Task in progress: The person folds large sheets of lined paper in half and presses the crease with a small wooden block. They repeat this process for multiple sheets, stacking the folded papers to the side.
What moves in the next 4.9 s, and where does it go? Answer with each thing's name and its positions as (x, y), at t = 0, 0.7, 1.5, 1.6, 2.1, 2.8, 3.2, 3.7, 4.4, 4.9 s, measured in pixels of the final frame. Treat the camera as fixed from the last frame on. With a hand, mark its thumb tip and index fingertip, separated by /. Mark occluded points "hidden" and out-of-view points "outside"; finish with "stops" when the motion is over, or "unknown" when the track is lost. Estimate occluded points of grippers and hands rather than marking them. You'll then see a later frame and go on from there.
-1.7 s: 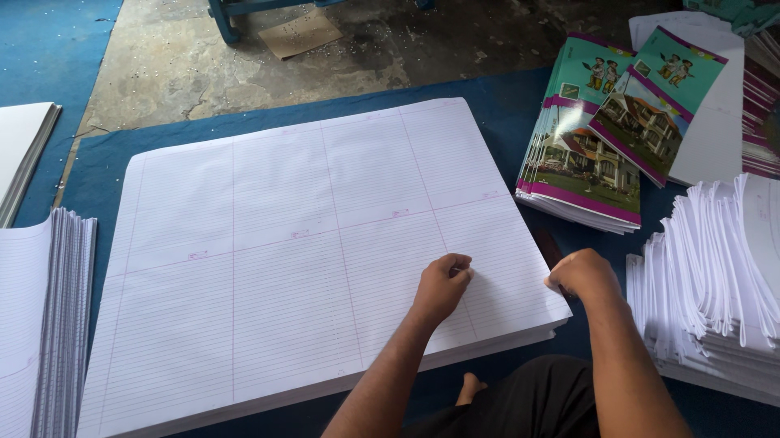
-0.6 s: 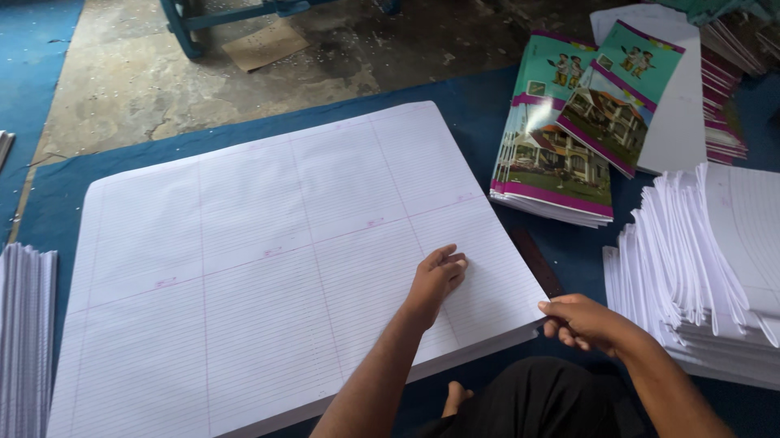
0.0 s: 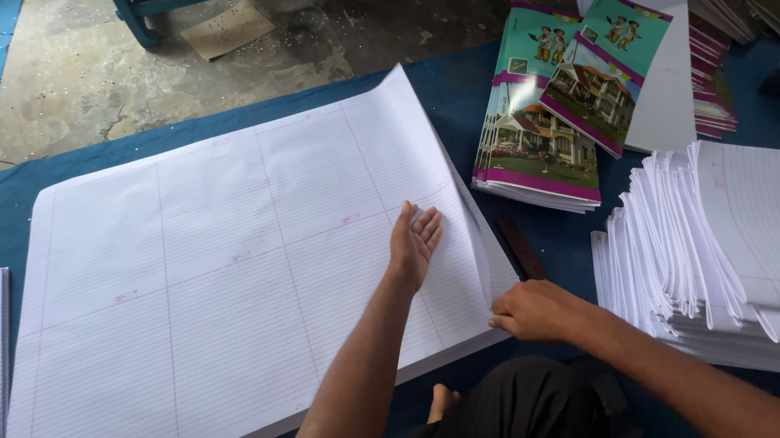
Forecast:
left hand: (407, 206)/(414, 210) (369, 190)/(394, 191) (400, 181)/(407, 187) (419, 183)/(413, 185) (444, 193)/(417, 188) (448, 214)/(417, 173) (454, 200)/(437, 193) (453, 201)/(436, 193) (445, 211)/(420, 175) (453, 201)/(446, 201)
right hand: (493, 322)/(514, 330) (514, 324)/(535, 327) (512, 326)/(535, 332) stops

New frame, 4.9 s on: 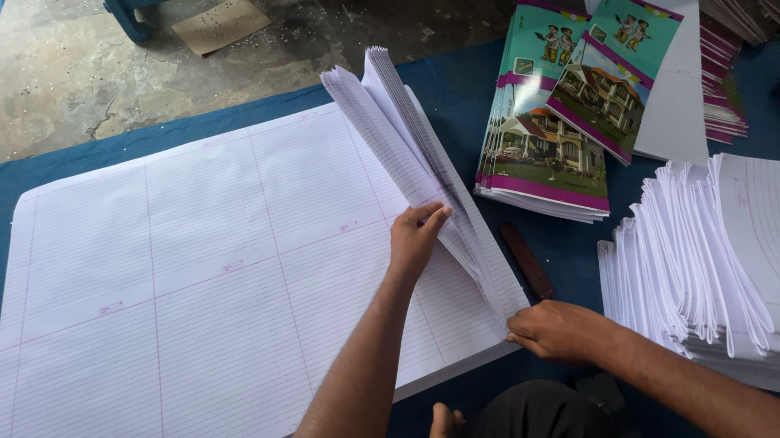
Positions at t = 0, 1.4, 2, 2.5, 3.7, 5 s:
left hand: (449, 209)/(443, 208) (444, 210)/(417, 183) (445, 281)/(457, 279) (376, 385)/(425, 392) outside outside
right hand: (508, 340)/(529, 347) (475, 209)/(480, 208) (486, 236)/(476, 208) (489, 232)/(478, 212) (476, 219)/(489, 202) (489, 212)/(500, 220)

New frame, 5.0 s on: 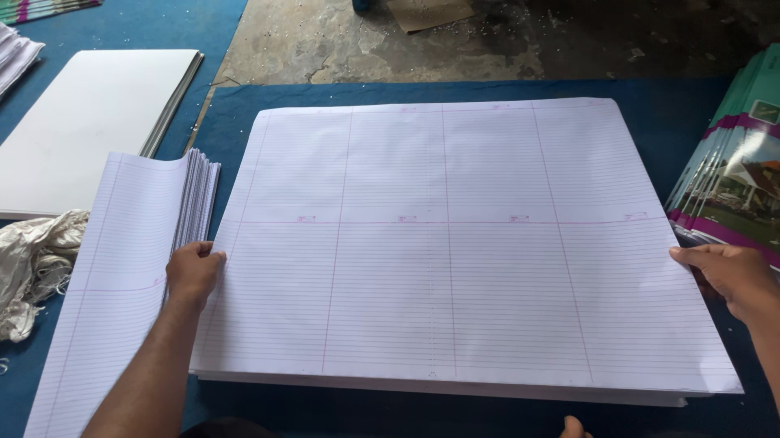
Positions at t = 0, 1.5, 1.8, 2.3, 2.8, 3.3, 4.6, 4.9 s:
bunch of large lined paper sheets: (448, 226) (436, 234) (422, 238) (418, 241) (410, 242) (399, 238) (377, 240) (376, 239)
left hand: (222, 255)/(213, 249) (271, 261)/(257, 254) (321, 252)/(313, 242) (465, 219)/(461, 231) (403, 234)/(399, 240) (327, 235)/(323, 238) (281, 242)/(273, 243) (280, 244)/(256, 230)
right hand: (675, 253)/(685, 265) (613, 211)/(622, 219) (543, 212)/(551, 219) (460, 236)/(466, 243) (455, 244)/(463, 224) (475, 247)/(502, 206) (446, 257)/(469, 212) (467, 228)/(487, 199)

